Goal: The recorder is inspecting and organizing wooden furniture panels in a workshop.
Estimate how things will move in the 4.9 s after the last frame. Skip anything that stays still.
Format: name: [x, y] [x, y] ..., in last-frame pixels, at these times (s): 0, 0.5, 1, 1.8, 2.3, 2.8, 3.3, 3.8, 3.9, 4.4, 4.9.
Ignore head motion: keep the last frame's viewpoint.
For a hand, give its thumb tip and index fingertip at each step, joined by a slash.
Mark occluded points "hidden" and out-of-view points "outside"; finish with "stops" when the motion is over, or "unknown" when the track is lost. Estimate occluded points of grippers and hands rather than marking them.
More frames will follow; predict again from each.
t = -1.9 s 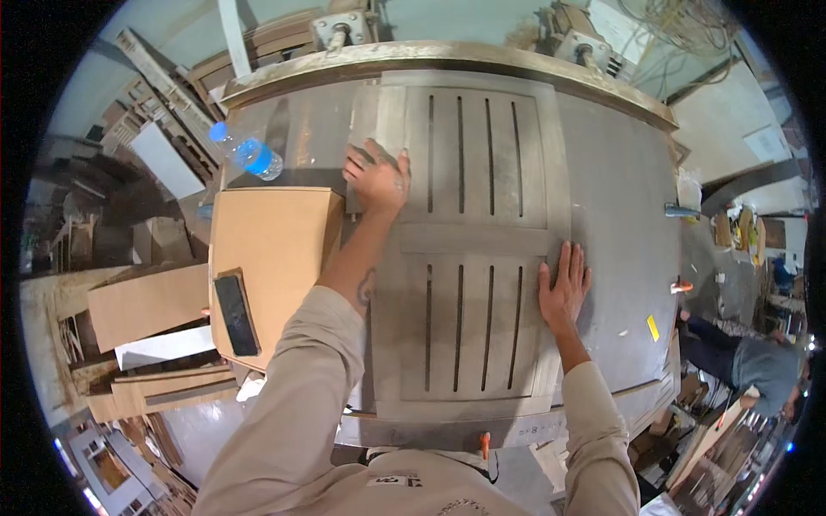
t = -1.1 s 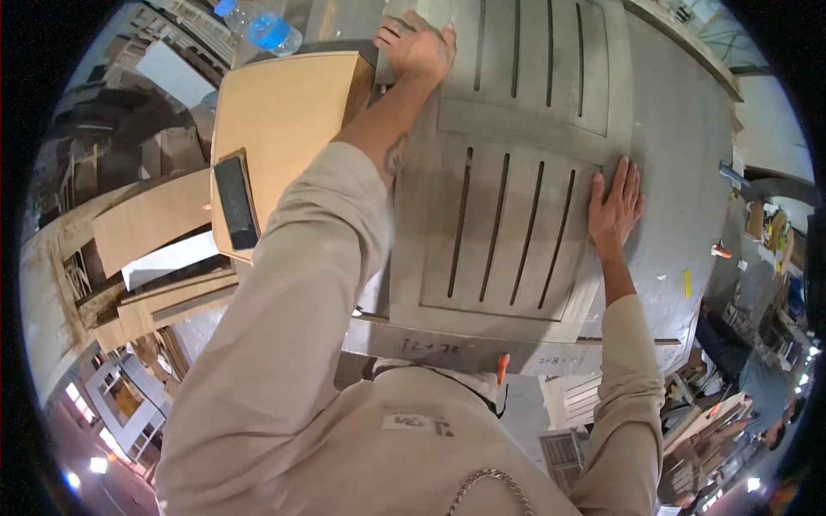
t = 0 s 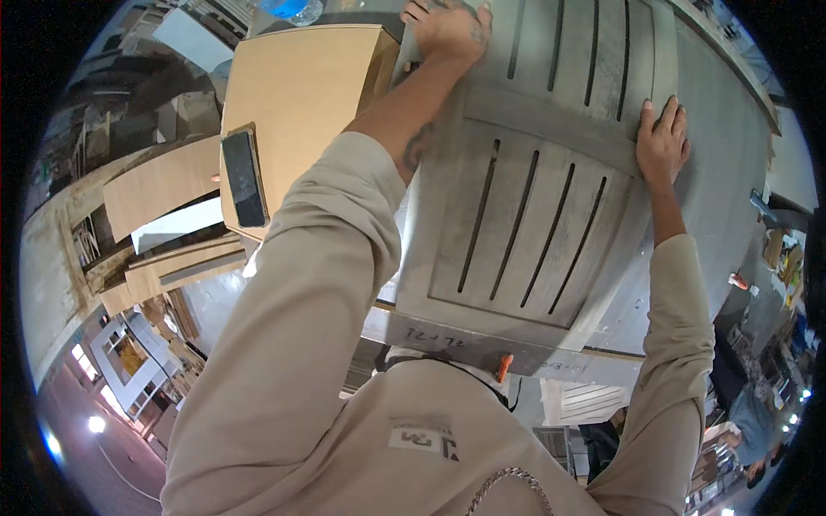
grey slotted wooden door panel: [549, 124] [552, 121] [563, 126] [561, 128] [565, 323] [577, 432] [632, 324] [674, 496] outside outside outside
left hand: [481, 10]/outside [486, 9]/outside [497, 8]/outside [425, 199]/[425, 198] outside/[390, 487] outside/[530, 508] [535, 284]/[526, 280] [500, 309]/[516, 285] [500, 341]/[520, 305] outside/[472, 503] outside
right hand: [649, 106]/[677, 99] [651, 107]/[678, 101] [659, 127]/[679, 117] [599, 328]/[622, 320] [477, 355]/[486, 336] [542, 449]/[552, 422] outside/[585, 506] outside outside outside outside

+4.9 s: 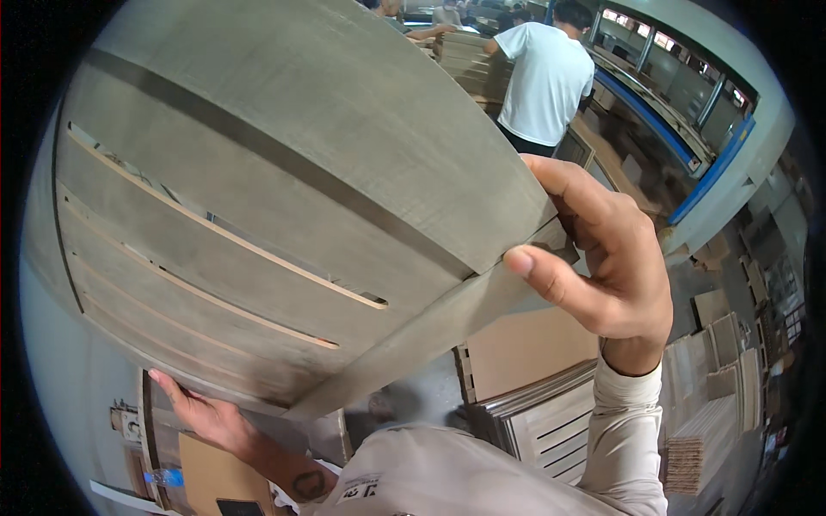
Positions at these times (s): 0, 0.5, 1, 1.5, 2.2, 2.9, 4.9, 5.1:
grey slotted wooden door panel: [219, 181] [201, 180] [298, 175] [555, 195] [628, 205] [634, 147] [593, 176] [642, 177]
left hand: [155, 375]/[166, 346] [151, 361]/[163, 334] [194, 294]/[206, 274] [366, 190]/[388, 183] [449, 190]/[466, 183] [449, 204]/[469, 197] [524, 233]/[528, 228] [509, 238]/[513, 235]
right hand: [517, 267]/[513, 169] [600, 186]/[534, 157] [589, 340]/[565, 293] [677, 431]/[696, 375] [711, 464]/[728, 419] [754, 423]/[763, 377] [678, 490]/[718, 454] [643, 479]/[671, 456]

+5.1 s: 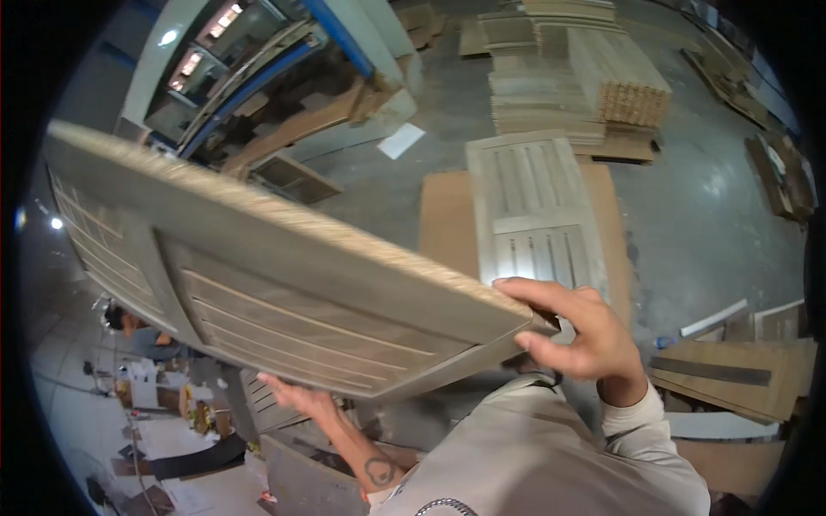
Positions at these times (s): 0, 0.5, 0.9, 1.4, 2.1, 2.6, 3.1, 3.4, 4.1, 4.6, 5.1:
grey slotted wooden door panel: [194, 271] [526, 225] [542, 220] [534, 216] [516, 224] hidden hidden hidden hidden hidden hidden
grey slotted wooden door panel: [265, 406] [265, 406] [265, 406] [265, 406] [265, 406] [200, 383] [179, 383] [182, 431] outside outside outside
left hand: [261, 378]/[271, 355] [454, 287]/[454, 309] [491, 275]/[488, 300] [493, 316]/[492, 320] [379, 424]/[391, 422] [331, 390]/[351, 404] [307, 400]/[324, 402] [245, 412]/[258, 415] outside outside outside
right hand: [523, 338]/[504, 290] [607, 301]/[601, 315] [624, 278]/[626, 300] [608, 286]/[624, 285] [504, 294]/[512, 272] [318, 325]/[314, 311] [283, 321]/[302, 314] [271, 342]/[286, 343] [311, 503]/[310, 486] [339, 515]/[330, 515] [349, 510]/[334, 514]

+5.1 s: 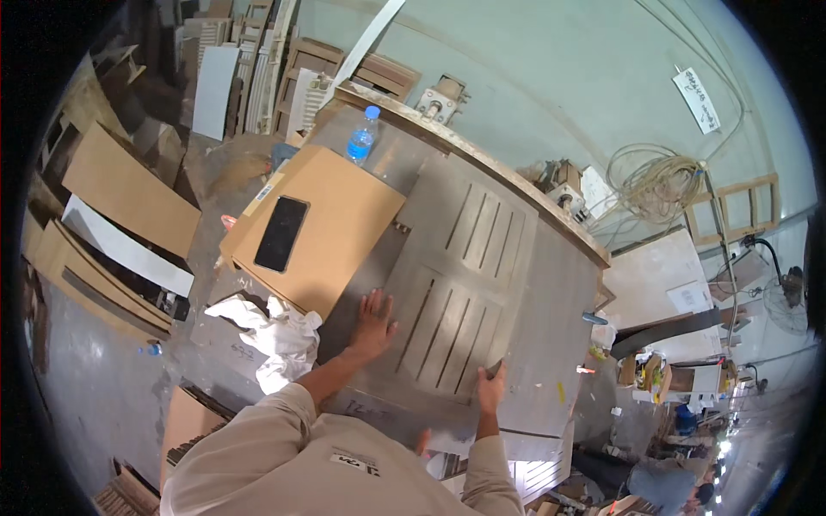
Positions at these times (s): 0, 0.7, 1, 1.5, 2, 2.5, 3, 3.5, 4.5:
grey slotted wooden door panel: [465, 277] [452, 282] [456, 285] [456, 282] [455, 281] [457, 281] [460, 283] [456, 274] [523, 311]
left hand: [395, 324]/[388, 297] [436, 224]/[418, 198] [434, 216]/[415, 194] [433, 213]/[415, 191] [434, 212]/[416, 190] [434, 213]/[414, 191] [423, 252]/[405, 227] [384, 332]/[362, 326] [529, 415]/[504, 416]
right hand: [479, 370]/[505, 360] [483, 343]/[508, 333] [486, 346]/[506, 336] [487, 343]/[506, 333] [487, 342]/[507, 332] [488, 342]/[507, 332] [490, 340]/[507, 330] [479, 360]/[496, 355] [548, 383]/[541, 362]

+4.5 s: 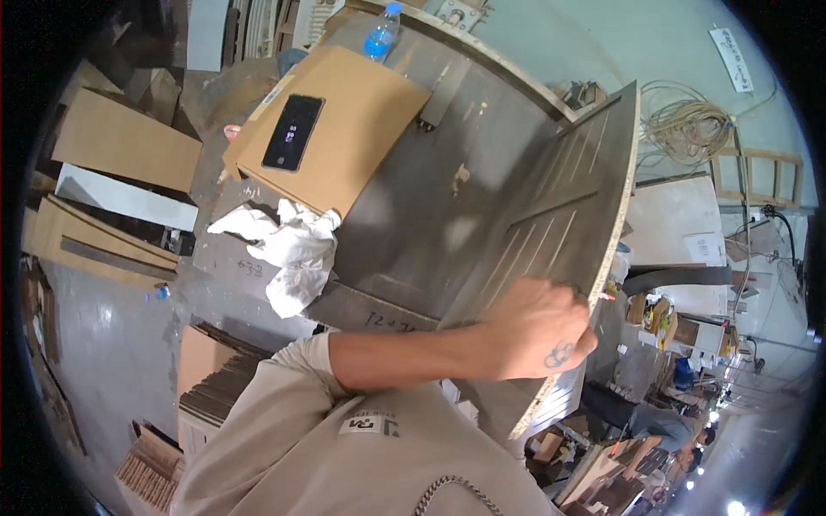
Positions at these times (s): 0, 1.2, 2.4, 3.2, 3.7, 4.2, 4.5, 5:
grey slotted wooden door panel: [558, 217] [635, 250] [414, 508] [233, 492] [236, 487] [245, 498] [249, 497] hidden
left hand: [582, 324]/[553, 324] [477, 252]/[477, 258] [446, 403]/[442, 398] [280, 491]/[280, 473] [269, 454]/[284, 439] [280, 454]/[286, 436] [378, 416]/[373, 405] [431, 383]/[420, 382]
right hand: [588, 295]/[579, 271] [643, 371]/[652, 352] outside/[310, 507] [181, 455]/[176, 438] [184, 418]/[178, 411] [200, 422]/[196, 413] [286, 463]/[280, 465] [378, 434]/[376, 431]

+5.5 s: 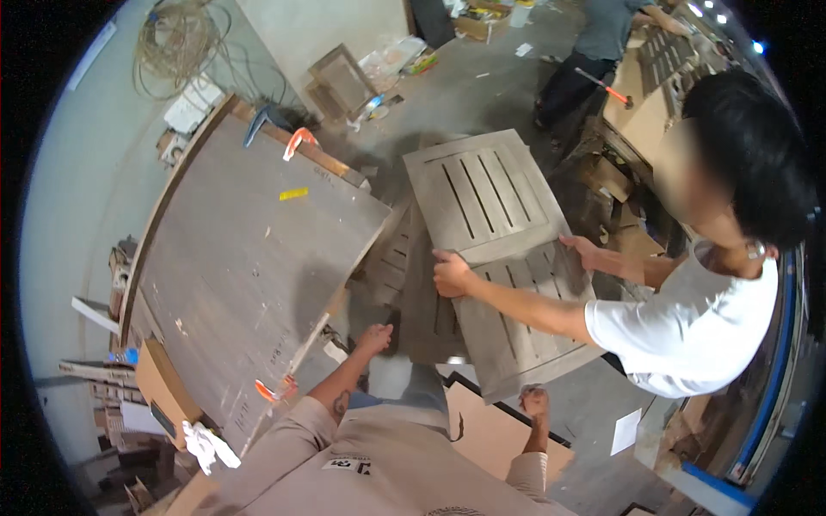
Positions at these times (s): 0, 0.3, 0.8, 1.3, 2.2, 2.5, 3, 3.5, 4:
grey slotted wooden door panel: [503, 249] [498, 265] [498, 258] [460, 201] [206, 271] [207, 279] [203, 285] [203, 295] [208, 286]
left hand: [393, 327]/[389, 336] [428, 327]/[447, 339] [459, 325]/[452, 324] [364, 339]/[343, 308] [206, 349]/[192, 352] [209, 358]/[197, 356] [204, 361]/[192, 358] [183, 331]/[172, 337] [198, 352]/[188, 351]
right hand: [519, 394]/[517, 401] [553, 397]/[553, 412] [588, 323]/[588, 338] [531, 325]/[532, 335] [240, 277]/[251, 257] [252, 298]/[250, 272] [249, 299]/[243, 276] [238, 302]/[235, 279] [241, 298]/[238, 275]

